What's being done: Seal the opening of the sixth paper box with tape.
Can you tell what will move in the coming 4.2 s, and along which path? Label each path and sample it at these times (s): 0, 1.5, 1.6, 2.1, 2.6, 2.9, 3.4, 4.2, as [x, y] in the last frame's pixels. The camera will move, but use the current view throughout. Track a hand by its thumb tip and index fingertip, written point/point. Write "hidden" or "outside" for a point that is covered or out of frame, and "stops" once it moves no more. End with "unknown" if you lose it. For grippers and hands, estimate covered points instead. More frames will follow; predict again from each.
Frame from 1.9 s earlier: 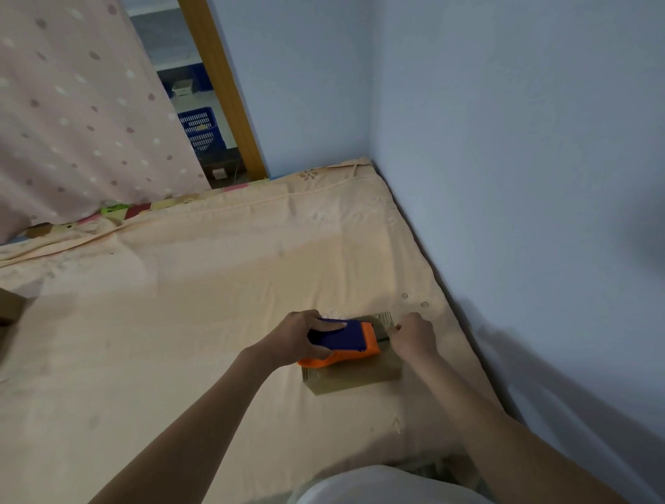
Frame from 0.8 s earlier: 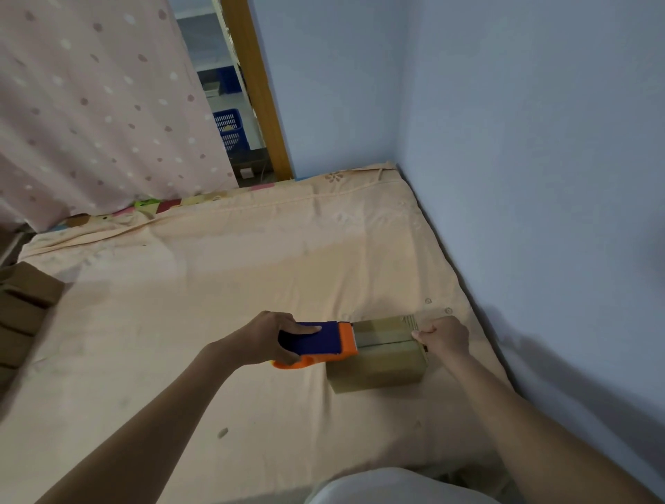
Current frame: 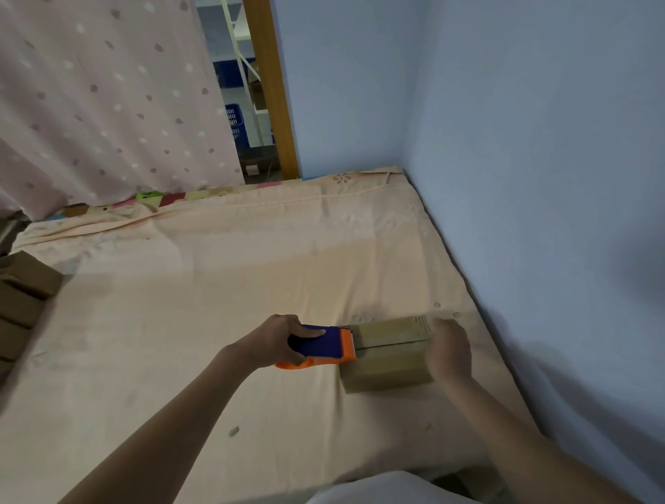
blue and orange tape dispenser: [317, 346] [315, 349] [304, 349] [287, 356] [303, 356] [287, 359] [286, 363] [290, 366]
left hand: [303, 354]/[322, 326] [298, 362]/[319, 332] [288, 362]/[309, 333] [262, 371]/[290, 342] [302, 356]/[322, 337] [295, 365]/[297, 355] [301, 387]/[301, 365] [340, 347]/[345, 358]
right hand: [440, 339]/[431, 333] [348, 375]/[361, 321] stops

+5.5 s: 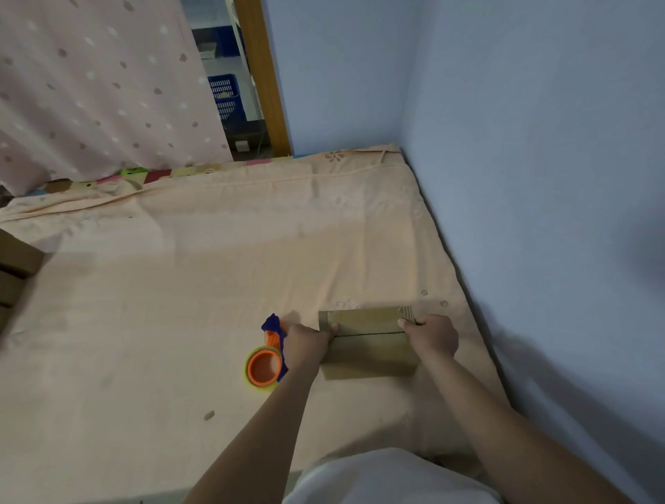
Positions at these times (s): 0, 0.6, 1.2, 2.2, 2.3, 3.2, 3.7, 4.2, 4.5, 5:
small brown cardboard box: [369, 342] [369, 340] [370, 345] [363, 333] [355, 331] [354, 332] [355, 332] [356, 332] [359, 333] [361, 337]
blue and orange tape dispenser: [267, 355] [267, 355] [267, 355] [267, 355] [267, 355] [267, 355] [270, 347] [275, 340] [274, 332] [283, 316]
left hand: [338, 322]/[321, 341] [334, 337]/[326, 338] [343, 350]/[329, 356] [339, 304]/[334, 308] [336, 302]/[331, 305] [336, 325]/[327, 319] [273, 359]/[276, 366] [266, 349]/[270, 353] [289, 350]/[267, 336] [285, 334]/[271, 313]
right hand: [402, 320]/[417, 338] [419, 307]/[415, 321] [362, 315]/[371, 314] [377, 315]/[386, 320] [373, 318]/[377, 325] [363, 328]/[366, 325] [364, 329]/[367, 327] [363, 328]/[364, 323] [364, 325]/[366, 323] [388, 308]/[393, 308]

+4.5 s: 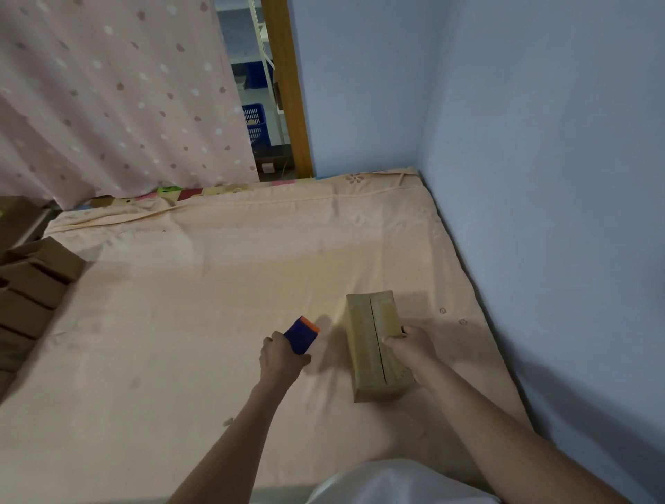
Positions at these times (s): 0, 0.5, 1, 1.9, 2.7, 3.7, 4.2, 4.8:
blue and orange tape dispenser: [294, 342] [305, 325] [331, 337] [346, 366] [341, 376] [346, 381] [347, 380] [338, 384]
left hand: [308, 360]/[287, 345] [306, 343]/[294, 322] [324, 360]/[320, 320] [334, 384]/[342, 338] [322, 398]/[337, 361] [332, 399]/[347, 365] [334, 395]/[349, 364] [325, 398]/[341, 368]
right hand: [382, 339]/[384, 337] [407, 322]/[411, 323] [380, 318]/[374, 325] [385, 370]/[382, 366] [402, 371]/[400, 368] [424, 374]/[430, 378] [424, 375]/[427, 378] [405, 366]/[416, 366]

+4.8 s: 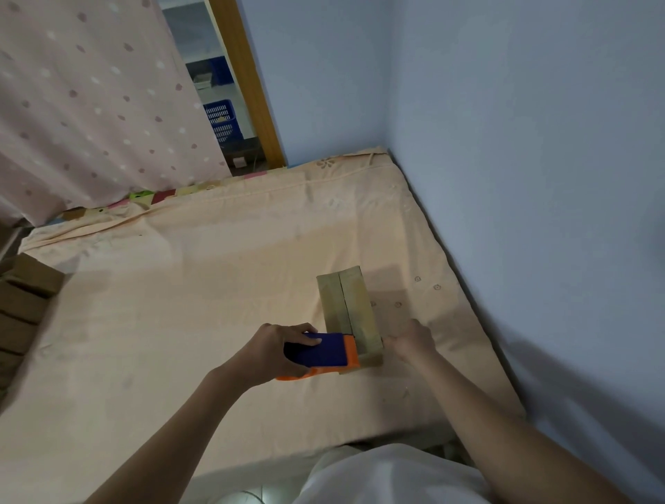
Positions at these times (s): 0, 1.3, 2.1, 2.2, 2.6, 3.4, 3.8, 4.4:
blue and orange tape dispenser: [317, 353] [286, 361] [287, 362] [286, 361] [284, 358] [274, 356] [260, 355] [273, 352]
left hand: [305, 368]/[318, 339] [273, 380]/[287, 349] [277, 381]/[291, 352] [275, 380]/[290, 352] [270, 377]/[287, 349] [257, 370]/[277, 349] [263, 359]/[265, 354] [286, 375]/[296, 362]
right hand: [380, 331]/[393, 331] [363, 343]/[384, 345] [333, 351]/[308, 312] [331, 350]/[306, 319] [334, 348]/[312, 326] stops

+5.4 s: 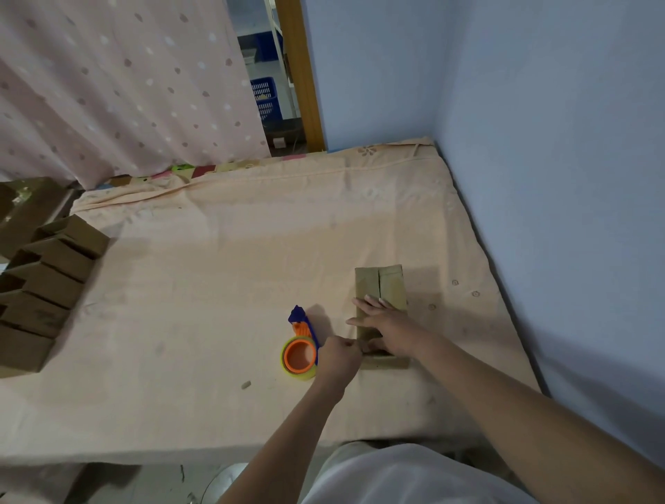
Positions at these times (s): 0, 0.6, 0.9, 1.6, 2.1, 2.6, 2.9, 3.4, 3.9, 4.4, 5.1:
left hand: [352, 344]/[356, 361] [362, 346]/[350, 364] [352, 349]/[360, 341] [360, 355]/[360, 344] [359, 354]/[360, 346] [363, 349]/[358, 351] [375, 353]/[365, 343] [367, 356]/[364, 348] [372, 351]/[374, 327] [368, 364]/[376, 333] [378, 351]/[376, 324]
right hand: [361, 343]/[345, 317] [387, 331]/[392, 307] [423, 344]/[400, 329] [417, 361]/[406, 333] [413, 357]/[402, 329] [403, 352]/[399, 330] [393, 356]/[397, 327] [421, 356]/[397, 328] [392, 361]/[405, 312] [405, 353]/[400, 311] [398, 345]/[414, 303]

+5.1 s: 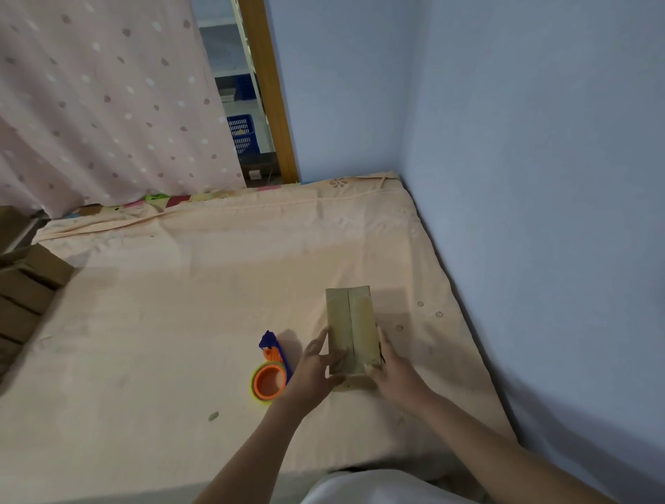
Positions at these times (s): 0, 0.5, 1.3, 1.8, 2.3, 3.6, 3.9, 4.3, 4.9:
left hand: [346, 371]/[344, 345] [338, 376]/[341, 336] [332, 345]/[322, 326] [336, 295]/[334, 270] [326, 295]/[337, 290] [338, 319]/[355, 303] [336, 315]/[351, 311] [321, 344]/[329, 333] [322, 344]/[320, 335]
right hand: [365, 364]/[380, 323] [362, 382]/[371, 324] [365, 344]/[370, 345] [366, 356]/[366, 375] [375, 352]/[374, 361] [399, 353]/[392, 373] [380, 349]/[373, 361] [369, 324]/[357, 331] [348, 346]/[358, 321]

